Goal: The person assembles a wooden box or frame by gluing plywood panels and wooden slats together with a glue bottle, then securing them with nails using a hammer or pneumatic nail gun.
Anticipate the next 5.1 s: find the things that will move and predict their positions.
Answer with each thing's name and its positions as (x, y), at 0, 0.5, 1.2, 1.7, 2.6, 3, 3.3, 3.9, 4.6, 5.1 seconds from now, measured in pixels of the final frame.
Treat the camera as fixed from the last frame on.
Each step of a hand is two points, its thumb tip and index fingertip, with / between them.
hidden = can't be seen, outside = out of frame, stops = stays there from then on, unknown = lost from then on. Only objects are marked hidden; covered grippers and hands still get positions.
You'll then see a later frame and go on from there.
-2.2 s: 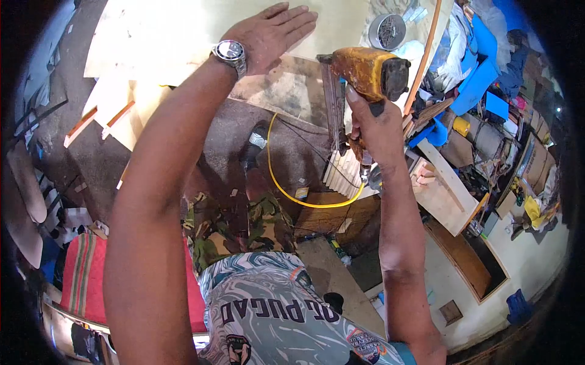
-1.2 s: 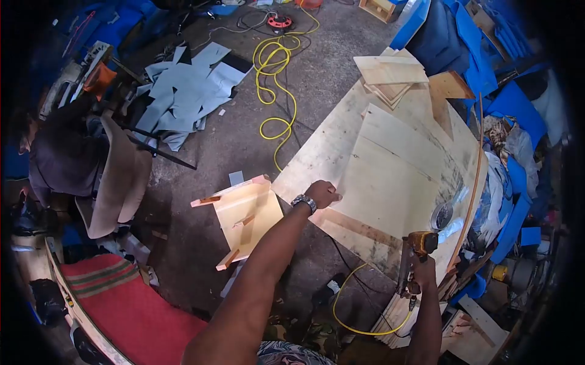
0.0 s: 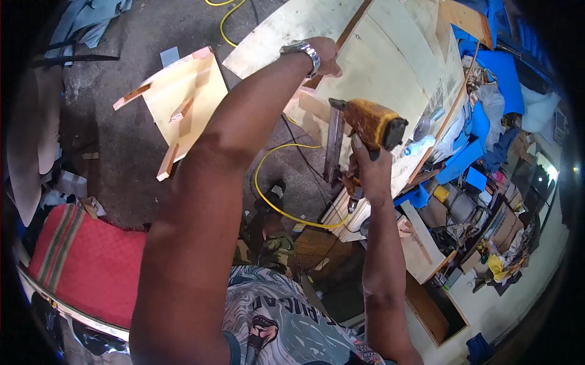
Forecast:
yellow pneumatic nail gun: (366, 130) (356, 118) (411, 185) (403, 170) (396, 161) (397, 161) (392, 152) (385, 147) (379, 141) (367, 132)
plywood panel assembly: (379, 64) (379, 59) (374, 89) (369, 95) (371, 98) (375, 98) (373, 96) (374, 95) (373, 87) (373, 83)
left hand: (338, 75)/(327, 61) (338, 74)/(327, 60) (361, 66)/(338, 47) (360, 68)/(336, 48) (360, 69)/(334, 48) (362, 67)/(344, 48) (361, 66)/(342, 50) (355, 62)/(341, 48) (349, 62)/(332, 44) (352, 65)/(335, 48)
right hand: (356, 140)/(355, 155) (344, 127)/(346, 144) (406, 188)/(401, 192) (403, 174)/(394, 185) (393, 164)/(387, 176) (393, 167)/(388, 179) (387, 158)/(382, 170) (379, 153)/(376, 166) (370, 147)/(369, 163) (359, 140)/(358, 154)

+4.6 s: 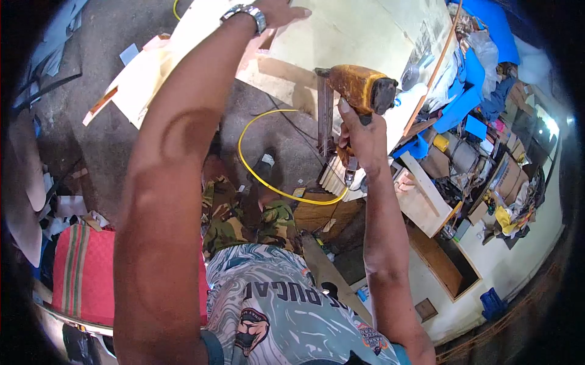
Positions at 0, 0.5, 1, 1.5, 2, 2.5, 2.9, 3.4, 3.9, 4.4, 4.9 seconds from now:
yellow pneumatic nail gun: (355, 93) (337, 84) (330, 81) (338, 108) (380, 173) (391, 131) stops
plywood panel assembly: (346, 36) (345, 32) (348, 31) (344, 40) (360, 27) (381, 31) (381, 36) (398, 58) (452, 83) (425, 78) (425, 79)
left hand: (305, 12)/outside (307, 14)/(288, 1) (308, 14)/(287, 1) (309, 14)/(281, 5) (294, 64)/(277, 40) (295, 66)/(267, 51) (266, 119)/(246, 117) (218, 142)/(213, 146) (286, 175)/(271, 172) (278, 206)/(267, 209) (225, 191)/(209, 185)
right hand: (341, 102)/(344, 121) (322, 96)/(327, 113) (313, 100)/(317, 100) (323, 133)/(327, 121) (383, 192)/(395, 179) (393, 147)/(400, 134) (394, 127)/(400, 120) (414, 113)/(399, 111) (456, 120)/(446, 119) (430, 122)/(423, 117) (404, 175)/(398, 172)

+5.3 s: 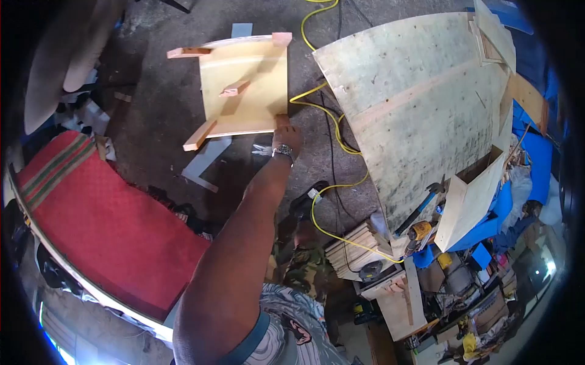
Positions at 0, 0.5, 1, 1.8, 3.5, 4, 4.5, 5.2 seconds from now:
plywood panel assembly: (471, 201) (471, 201) (471, 201) (471, 201) (471, 201) (471, 200) (473, 201) (535, 194)
plywood frame with wooden posts: (242, 89) (234, 82) (220, 125) (443, 159) (432, 113) (414, 109) stops
left hand: (296, 138)/(293, 128) (258, 139)/(258, 132) (163, 234)/(166, 209) unknown
right hand: (329, 322)/(327, 322) (325, 317)/(322, 317) (280, 291)/(300, 262) unknown

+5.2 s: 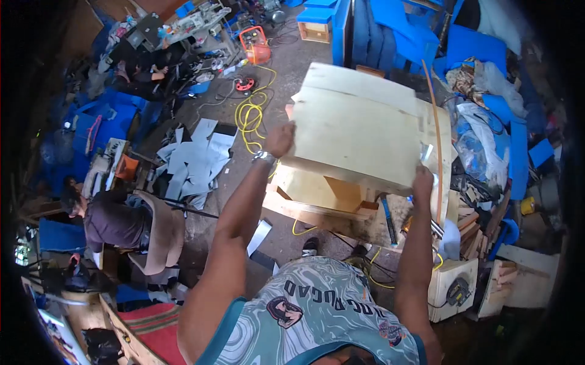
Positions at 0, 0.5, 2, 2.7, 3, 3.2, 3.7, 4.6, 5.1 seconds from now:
plywood panel assembly: (356, 128) (332, 148) (334, 159) (332, 153) (332, 153) (332, 153) (332, 153) (329, 152) (323, 162)
left hand: (292, 125)/(291, 131) (269, 156)/(268, 160) (270, 182)/(271, 183) (263, 169)/(259, 170) (261, 204)/(255, 203) (261, 225)/(258, 227) (311, 222)/(308, 221) (371, 215)/(356, 205) (361, 214)/(352, 199)
right hand: (418, 165)/(415, 167) (391, 179)/(390, 185) (389, 205)/(388, 203) (375, 220)/(379, 212) (370, 246)/(377, 239) (377, 234)/(382, 225) (387, 204)/(388, 196) (408, 271)/(408, 264) (395, 268)/(394, 261)

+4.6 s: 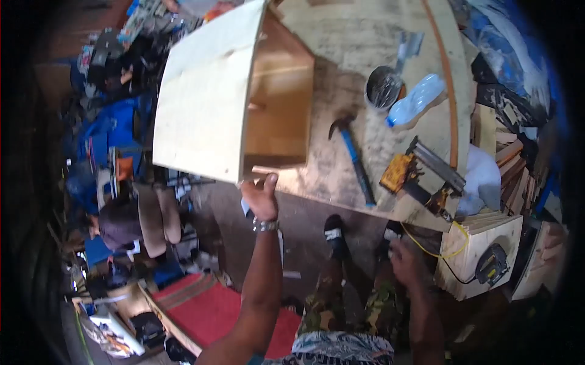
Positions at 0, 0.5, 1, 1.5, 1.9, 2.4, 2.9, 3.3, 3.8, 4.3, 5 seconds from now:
yellow pneumatic nail gun: (418, 178) (418, 178) (418, 178) (418, 178) (418, 178) (418, 178) (418, 178) (418, 178) (418, 178) (397, 213) (284, 202)
plywood panel assembly: (208, 96) (209, 111) (209, 110) (208, 112) (212, 114) (212, 118) (203, 97) (204, 82) (206, 82) (207, 82) (214, 102)
left hand: (277, 174)/(253, 161) (248, 180)/(242, 154) (241, 172)/(242, 152) (239, 176)/(251, 159) (242, 170)/(249, 164) (244, 183)/(242, 181) (243, 178)/(247, 141) (244, 173)/(252, 153) (245, 176)/(251, 155) (247, 181)/(251, 162) (267, 170)/(274, 155)
right hand: (392, 255)/(394, 242) (370, 246)/(371, 235) (304, 198)/(301, 181) (261, 198)/(262, 166) (252, 183)/(261, 151) (245, 178)/(260, 155) (252, 176)/(262, 154) (254, 178)/(268, 155) (406, 197)/(418, 183) (399, 236)/(416, 230) (266, 213)/(282, 209)

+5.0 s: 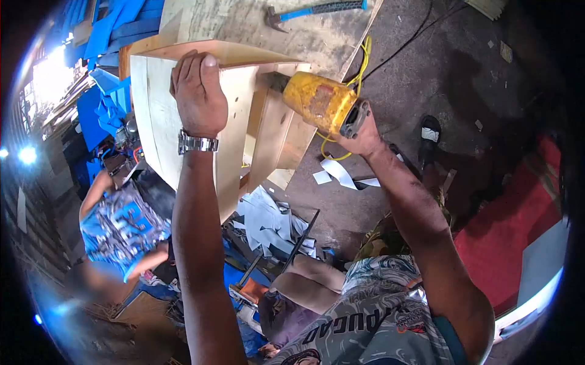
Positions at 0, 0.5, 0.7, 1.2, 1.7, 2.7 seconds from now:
yellow pneumatic nail gun: (322, 102) (316, 97) (313, 101) (315, 114) (335, 1) (171, 241)
plywood panel assembly: (178, 132) (173, 128) (171, 128) (173, 128) (162, 147) (153, 199)
left hand: (209, 60)/(213, 59) (206, 57)/(212, 58) (208, 58)/(213, 60) (206, 56)/(210, 55) (203, 82)/(198, 80) (275, 272)/(269, 268)
right hand: (327, 132)/(330, 109) (318, 125)/(319, 99) (320, 130)/(322, 108) (323, 145)/(328, 119) (365, 37)/outside (168, 210)/(150, 197)

